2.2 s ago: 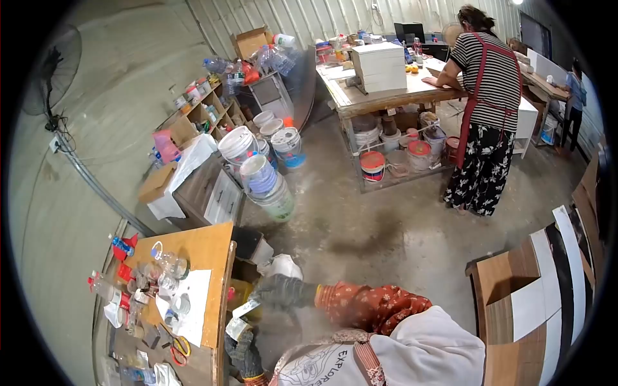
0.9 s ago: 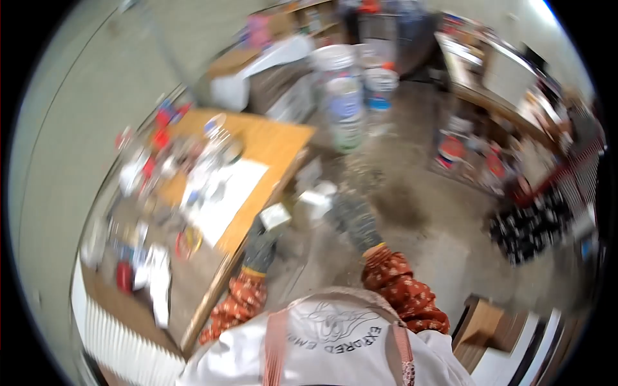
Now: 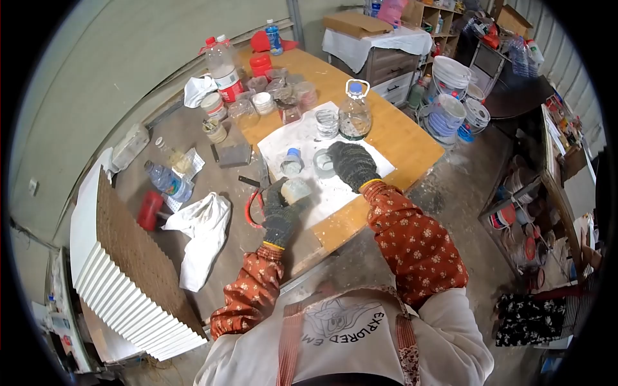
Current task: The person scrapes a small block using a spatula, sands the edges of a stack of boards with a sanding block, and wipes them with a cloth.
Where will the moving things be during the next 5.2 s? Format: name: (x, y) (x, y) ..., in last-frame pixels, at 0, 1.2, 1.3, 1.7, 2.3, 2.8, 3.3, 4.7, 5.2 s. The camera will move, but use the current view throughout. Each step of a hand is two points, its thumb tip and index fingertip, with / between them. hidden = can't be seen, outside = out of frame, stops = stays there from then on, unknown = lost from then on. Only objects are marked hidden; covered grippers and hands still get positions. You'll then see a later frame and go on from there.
small putty-coated block: (295, 190) (331, 159) (344, 158) (414, 193) (409, 289) (354, 353) outside outside outside
narrow metal spatula: hidden (352, 162) (366, 163) (432, 215) (433, 298) (374, 366) outside outside outside
left hand: (307, 198)/(289, 180) (343, 169)/(334, 152) (355, 170)/(346, 150) (410, 206)/(411, 188) (409, 305)/(416, 273) (348, 368)/(362, 339) outside outside outside
right hand: (335, 162)/(335, 159) (359, 168)/(360, 164) (373, 172)/(376, 162) (432, 236)/(438, 216) (445, 307)/(438, 300) (377, 378)/(379, 368) outside outside outside

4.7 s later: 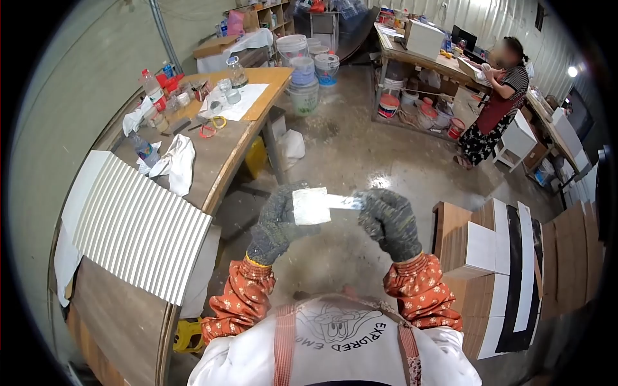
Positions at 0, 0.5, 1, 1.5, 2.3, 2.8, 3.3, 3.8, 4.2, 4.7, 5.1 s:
small putty-coated block: (311, 206) (310, 211) (303, 202) (305, 222) (289, 206) (297, 214) (298, 216) (309, 209) (305, 212) (296, 207) (299, 209)
narrow metal spatula: (344, 203) (357, 189) (328, 221) (330, 211) (311, 213) (322, 218) (336, 203) (333, 202) (325, 204) (320, 211) (321, 210)
left hand: (318, 229)/(302, 184) (319, 232)/(305, 194) (310, 227)/(295, 187) (310, 242)/(296, 204) (304, 222)/(276, 194) (309, 235)/(285, 198) (300, 239)/(286, 206) (311, 231)/(293, 203) (316, 237)/(288, 210) (311, 225)/(283, 206) (315, 233)/(287, 210)
right hand: (369, 201)/(359, 198) (388, 191)/(379, 186) (349, 245)/(337, 233) (352, 205)/(342, 207) (337, 238)/(323, 225) (342, 222)/(335, 218) (359, 208)/(349, 208) (359, 203)/(347, 203) (349, 203)/(339, 207) (333, 242)/(324, 227) (339, 227)/(335, 219)

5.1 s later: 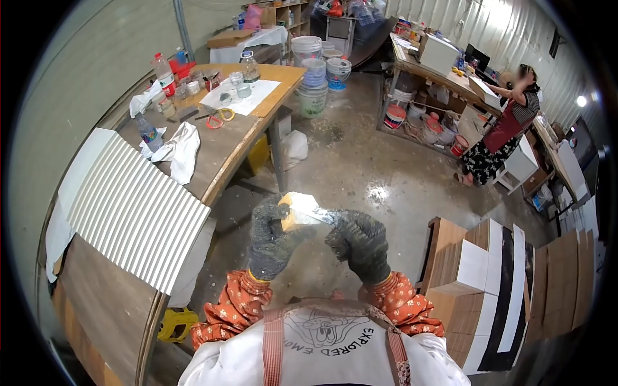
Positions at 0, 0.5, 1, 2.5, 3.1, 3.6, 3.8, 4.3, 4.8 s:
small putty-coated block: (298, 210) (296, 212) (296, 208) (321, 206) (330, 199) (348, 218) (335, 217) (314, 222) (335, 216)
narrow metal spatula: (321, 214) (321, 211) (340, 196) (336, 221) (345, 218) (368, 217) (367, 204) (335, 206) (358, 203)
left hand: (312, 236)/(287, 210) (308, 239)/(281, 209) (312, 239)/(284, 205) (320, 224)/(310, 195) (326, 210)/(318, 185) (348, 221)/(347, 205) (339, 221)/(339, 207) (315, 234)/(309, 210) (336, 227)/(333, 212)
right hand: (337, 232)/(333, 224) (340, 213)/(335, 226) (351, 221)/(350, 208) (354, 245)/(349, 235) (363, 239)/(361, 227) (383, 216)/(376, 218) (381, 215)/(376, 206) (361, 203)/(354, 209) (374, 203)/(367, 208)

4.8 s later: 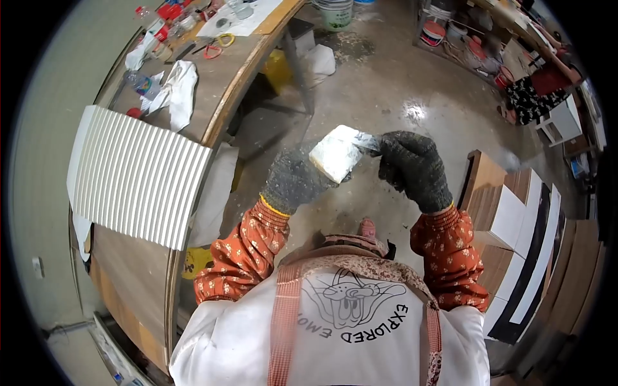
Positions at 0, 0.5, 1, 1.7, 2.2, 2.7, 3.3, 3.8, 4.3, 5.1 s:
small putty-coated block: (337, 153) (377, 121) (446, 95) (467, 37) (495, 36) (514, 33) (510, 18) (507, 13) (521, 21) (521, 20)
narrow metal spatula: (363, 142) (409, 131) (462, 108) (486, 35) (505, 39) (522, 37) (521, 27) (518, 17) (527, 27) (526, 24)
left hand: (338, 170)/(336, 148) (379, 137)/(377, 118) (443, 100)/(438, 84) (471, 46)/(459, 27) (498, 42)/(494, 32) (517, 41)/(512, 30) (513, 24)/(509, 16) (512, 19)/(505, 10) (525, 27)/(518, 17) (526, 26)/(518, 16)
right hand: (387, 142)/(378, 149) (422, 152)/(419, 139) (467, 139)/(461, 121) (490, 48)/(490, 42) (507, 47)/(508, 43) (528, 44)/(524, 42) (526, 31)/(523, 31) (523, 22)/(521, 22) (531, 31)/(529, 30) (530, 29)/(528, 27)

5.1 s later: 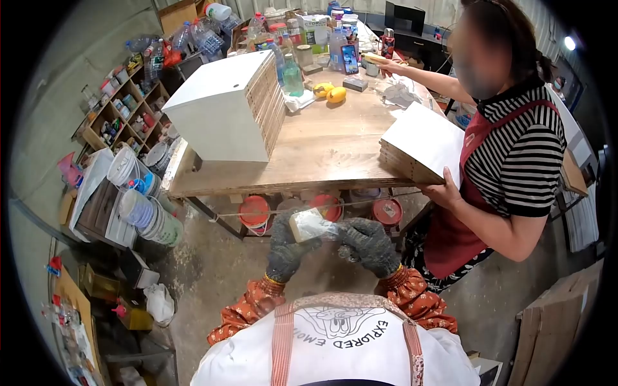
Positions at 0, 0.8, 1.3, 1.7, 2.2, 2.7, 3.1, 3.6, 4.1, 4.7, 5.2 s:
small putty-coated block: (307, 225) (307, 228) (306, 231) (307, 232) (288, 245) (315, 226) (309, 229) (291, 232) (312, 208) (321, 189) (332, 171)
narrow metal spatula: (328, 228) (329, 225) (327, 229) (327, 225) (388, 234) (381, 231) (353, 224) (321, 224) (335, 196) (340, 180) (358, 162)
left hand: (320, 244)/(299, 209) (321, 248)/(299, 212) (320, 250)/(300, 217) (317, 247)/(302, 217) (302, 259)/(283, 233) (326, 245)/(307, 212) (320, 248)/(303, 216) (304, 248)/(283, 221) (325, 226)/(301, 201) (333, 203)/(310, 180) (345, 185)/(324, 160)
right hand: (342, 241)/(338, 229) (343, 230)/(340, 230) (341, 231)/(336, 234) (345, 231)/(340, 232) (400, 245)/(392, 247) (396, 241)/(387, 245) (370, 233)/(363, 236) (338, 233)/(330, 234) (350, 199)/(344, 204) (356, 182)/(350, 180) (374, 178)/(366, 170)

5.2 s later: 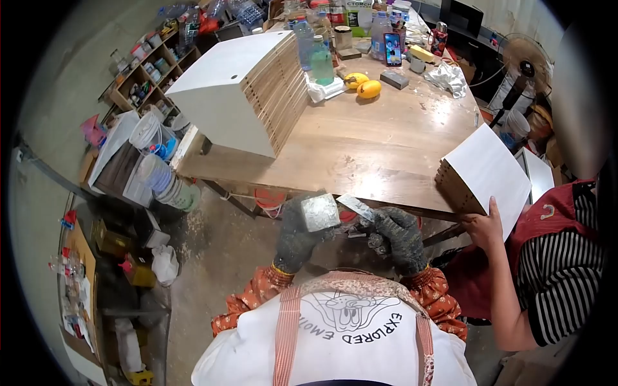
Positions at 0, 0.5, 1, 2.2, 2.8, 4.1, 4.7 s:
small putty-coated block: (320, 212) (320, 214) (313, 220) (307, 224) (304, 231) (224, 256) (225, 248)
narrow metal spatula: (357, 207) (346, 210) (337, 219) (343, 218) (327, 222) (244, 239) (244, 229)
left hand: (332, 234)/(313, 196) (335, 237)/(314, 195) (325, 243)/(306, 202) (320, 248)/(301, 207) (316, 249)/(296, 214) (240, 272)/(214, 242) (238, 267)/(215, 235)
right hand: (371, 234)/(365, 219) (366, 217)/(359, 222) (350, 220)/(346, 225) (361, 229)/(354, 228) (351, 245)/(343, 226) (261, 244)/(263, 249) (264, 239)/(261, 237)

